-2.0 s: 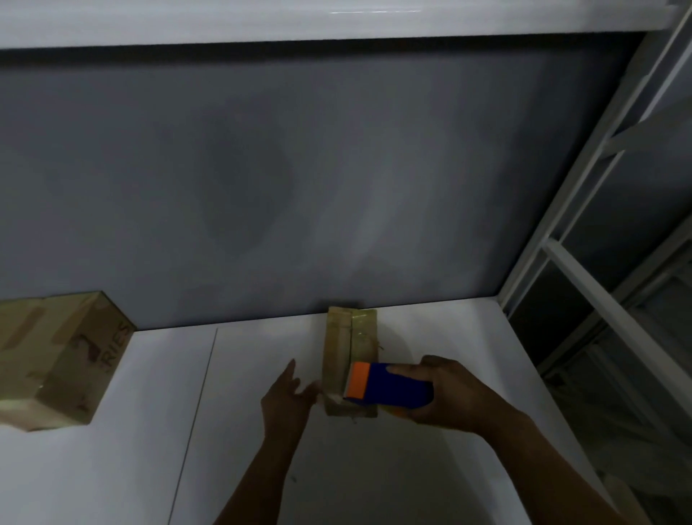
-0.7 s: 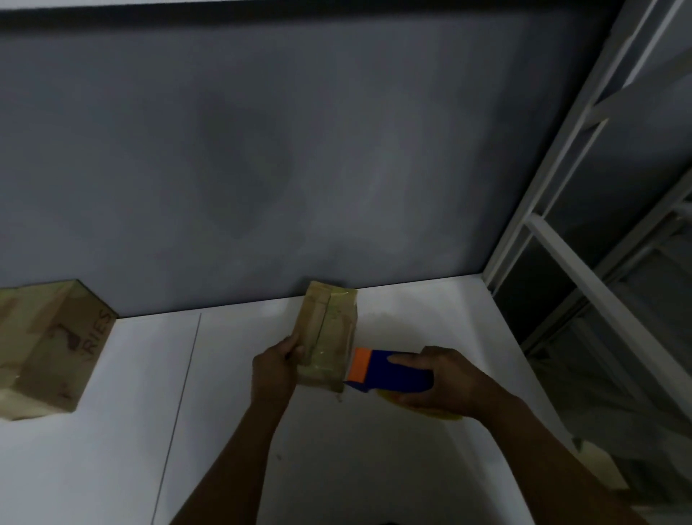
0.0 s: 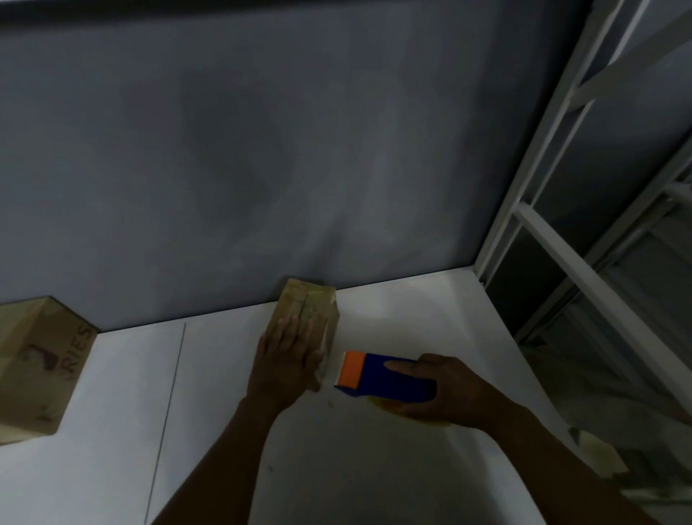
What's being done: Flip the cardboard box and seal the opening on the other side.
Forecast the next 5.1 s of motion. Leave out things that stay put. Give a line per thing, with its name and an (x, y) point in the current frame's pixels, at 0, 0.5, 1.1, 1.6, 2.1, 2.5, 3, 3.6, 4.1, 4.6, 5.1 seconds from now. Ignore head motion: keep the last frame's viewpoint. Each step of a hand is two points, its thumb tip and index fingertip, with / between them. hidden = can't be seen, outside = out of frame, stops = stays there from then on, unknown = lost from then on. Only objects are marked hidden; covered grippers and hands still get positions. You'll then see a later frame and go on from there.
small taped cardboard box: (303, 330) (304, 330) (298, 341) (297, 352) (292, 356) (287, 354) (291, 355) (288, 349) (289, 344) (294, 345) (297, 348)
blue and orange tape dispenser with yellow roll: (389, 380) (366, 385) (402, 363) (413, 378) stops
left hand: (315, 347)/(305, 327) (319, 351)/(303, 333) (311, 355)/(303, 348) (307, 364)/(296, 357) (303, 369)/(295, 350) (298, 360)/(294, 342) (272, 380)/(259, 370) (277, 385)/(266, 349) (287, 388)/(278, 363) (271, 388)/(274, 362) (270, 375)/(274, 352)
right hand: (398, 408)/(387, 353) (363, 400)/(358, 356) (410, 349)/(418, 330) (418, 364)/(430, 354) (339, 386)/(330, 370) (315, 389)/(313, 361) (314, 364)/(324, 342) (312, 366)/(312, 331) (305, 379)/(310, 347) (313, 383)/(311, 351) (324, 381)/(310, 356)

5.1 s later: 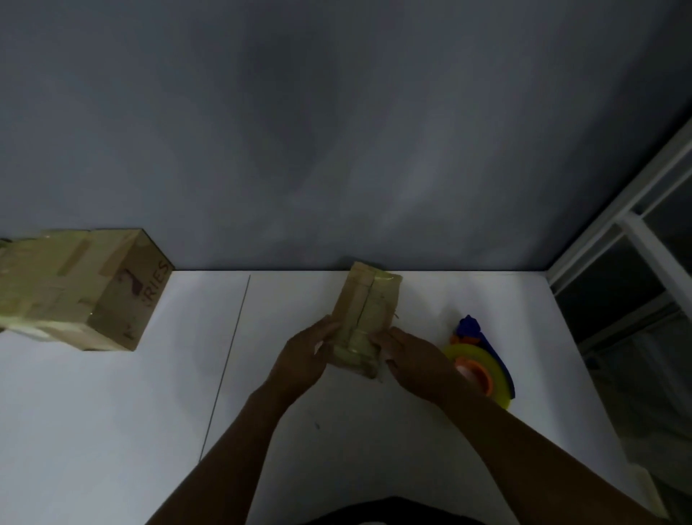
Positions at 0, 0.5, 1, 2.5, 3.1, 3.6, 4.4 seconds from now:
small taped cardboard box: (364, 319) (375, 327) (363, 334) (370, 332) stops
blue and orange tape dispenser with yellow roll: (476, 367) (476, 367) (476, 367) (434, 334) (425, 331) (415, 348) (434, 342)
left hand: (335, 339)/(340, 319) (369, 366)/(367, 317) (370, 336)/(334, 304) (380, 275)/(388, 287) (360, 301)/(355, 290) (350, 320)/(344, 308) (330, 323)/(323, 315)
right hand: (383, 356)/(372, 329) (392, 312)/(397, 293) (414, 350)/(413, 328) (439, 358)/(447, 292) (430, 363)/(432, 284) (416, 377)/(408, 303) (445, 367)/(424, 310)

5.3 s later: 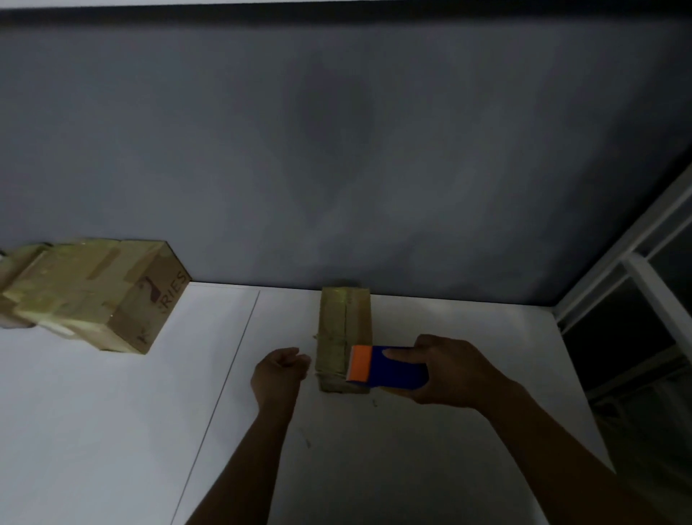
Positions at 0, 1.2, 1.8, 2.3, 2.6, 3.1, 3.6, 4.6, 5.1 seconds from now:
small taped cardboard box: (344, 339) (334, 328) (339, 326) (344, 325) (351, 322) (354, 318) (354, 320) (359, 333) (361, 338)
blue and orange tape dispenser with yellow roll: (390, 368) (366, 367) (403, 373) (416, 381) (391, 382) (396, 390) (389, 387) (440, 385) (454, 386)
left hand: (311, 357)/(299, 350) (314, 342)/(318, 333) (314, 340)/(314, 325) (314, 337)/(319, 326) (336, 340)/(331, 315) (348, 352)/(332, 318) (349, 365)/(332, 322) (348, 351)/(336, 327) (350, 351)/(339, 327)
right hand: (401, 388)/(384, 338) (369, 392)/(365, 338) (407, 398)/(402, 348) (422, 407)/(414, 359) (397, 403)/(391, 360) (404, 417)/(396, 370) (392, 410)/(386, 364) (458, 366)/(463, 367) (410, 369)/(413, 345)

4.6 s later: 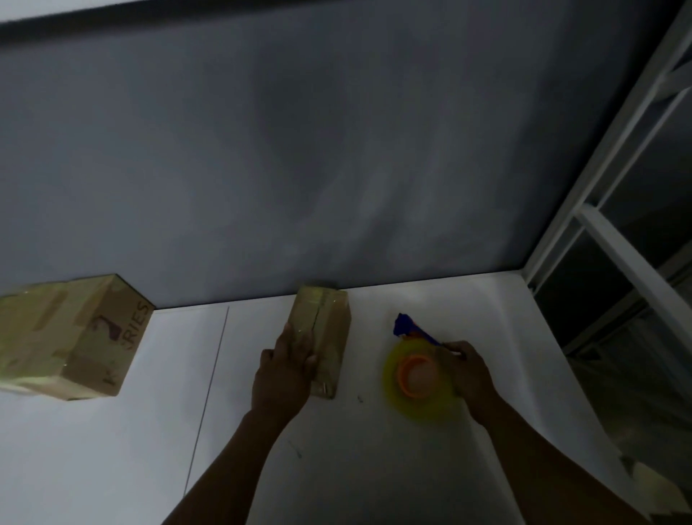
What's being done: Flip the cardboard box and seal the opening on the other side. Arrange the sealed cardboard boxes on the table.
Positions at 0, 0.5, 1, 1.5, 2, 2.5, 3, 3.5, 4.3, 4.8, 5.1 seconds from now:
small taped cardboard box: (317, 340) (321, 342) (320, 335) (317, 335) (316, 332) (317, 331) (317, 333) (321, 338) (283, 346) (9, 488) outside
blue and orange tape dispenser with yellow roll: (419, 370) (437, 368) (437, 368) (437, 368) (437, 368) (437, 368) (437, 368) (437, 368) (437, 368) (437, 368) hidden
left hand: (319, 355)/(307, 332) (322, 354)/(309, 331) (337, 355)/(319, 327) (308, 365)/(293, 338) (306, 369)/(307, 350) (307, 365)/(307, 344) (294, 364)/(295, 338) (296, 367)/(285, 323) (239, 363)/(252, 357) outside outside
right hand: (434, 348)/(440, 348) (384, 361)/(385, 336) (331, 398)/(357, 342) (338, 357)/(340, 332) (338, 357)/(336, 330) (333, 362)/(336, 334) (351, 369)/(338, 346) (341, 323)/(355, 304) (324, 326)/(335, 322) (62, 452)/(98, 425) outside

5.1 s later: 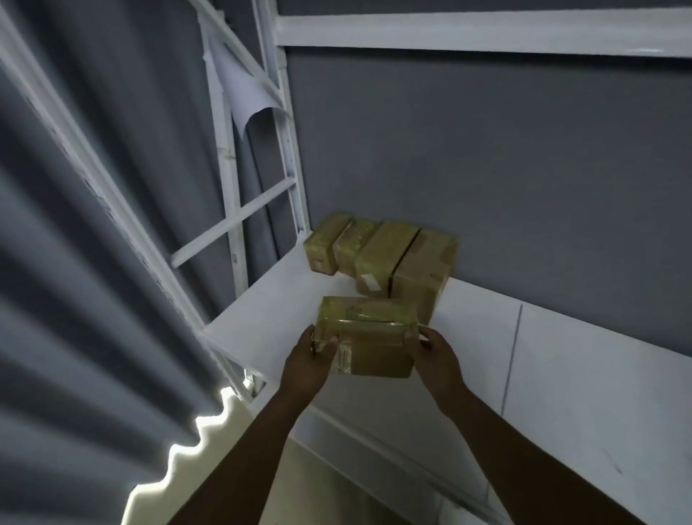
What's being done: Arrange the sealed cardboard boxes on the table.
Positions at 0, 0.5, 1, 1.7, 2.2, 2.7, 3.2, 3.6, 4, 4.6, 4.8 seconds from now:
small taped cardboard box: (367, 336) (299, 290) (294, 272) (284, 259) (304, 238) (304, 227) stops
left hand: (337, 334)/(331, 327) (277, 282)/(269, 281) (278, 258)/(270, 246) (274, 287)/(284, 259) (277, 266)/(293, 251) (323, 244)/(323, 224) (316, 242)/(322, 224) (333, 241)/(336, 222) (368, 248)/(376, 230) (406, 305)/(422, 280) (458, 328)/(472, 298)
right hand: (408, 330)/(409, 327) (315, 287)/(331, 280) (296, 283)/(322, 268) (330, 261)/(340, 252) (340, 284)/(356, 263) (377, 246)/(404, 240) (364, 253)/(391, 238) (377, 254)/(399, 241) (410, 277)/(435, 265) (448, 349)/(484, 330) (521, 399)/(562, 378)

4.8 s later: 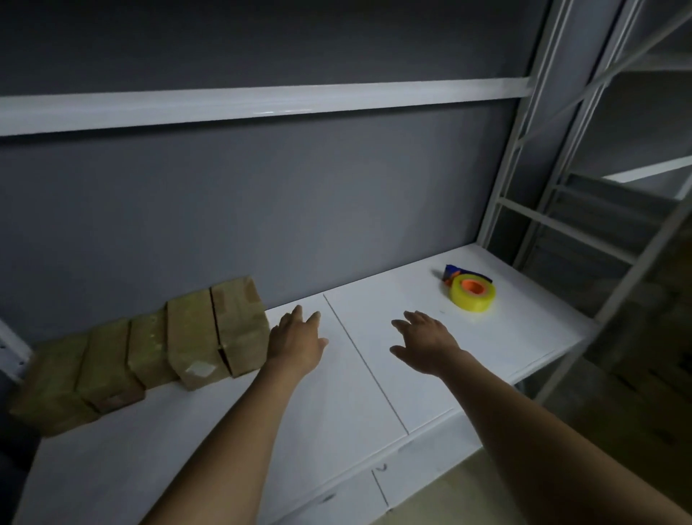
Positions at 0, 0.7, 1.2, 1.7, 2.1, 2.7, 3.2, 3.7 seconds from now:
blue and orange tape dispenser with yellow roll: (469, 288) (469, 288) (471, 286) (454, 285) (388, 294) (304, 311) (290, 315) (291, 317)
left hand: (325, 335)/(315, 308) (426, 279)/(418, 264) (442, 284)/(431, 271) (424, 289)/(410, 276) (344, 343)/(327, 321) (263, 328)/(248, 330) (262, 335)/(248, 316) (260, 331)/(249, 314)
right hand: (390, 344)/(393, 315) (477, 292)/(479, 275) (473, 306)/(470, 286) (468, 322)/(462, 303) (402, 334)/(395, 312) (297, 339)/(295, 314) (283, 345)/(282, 320) (292, 337)/(295, 315)

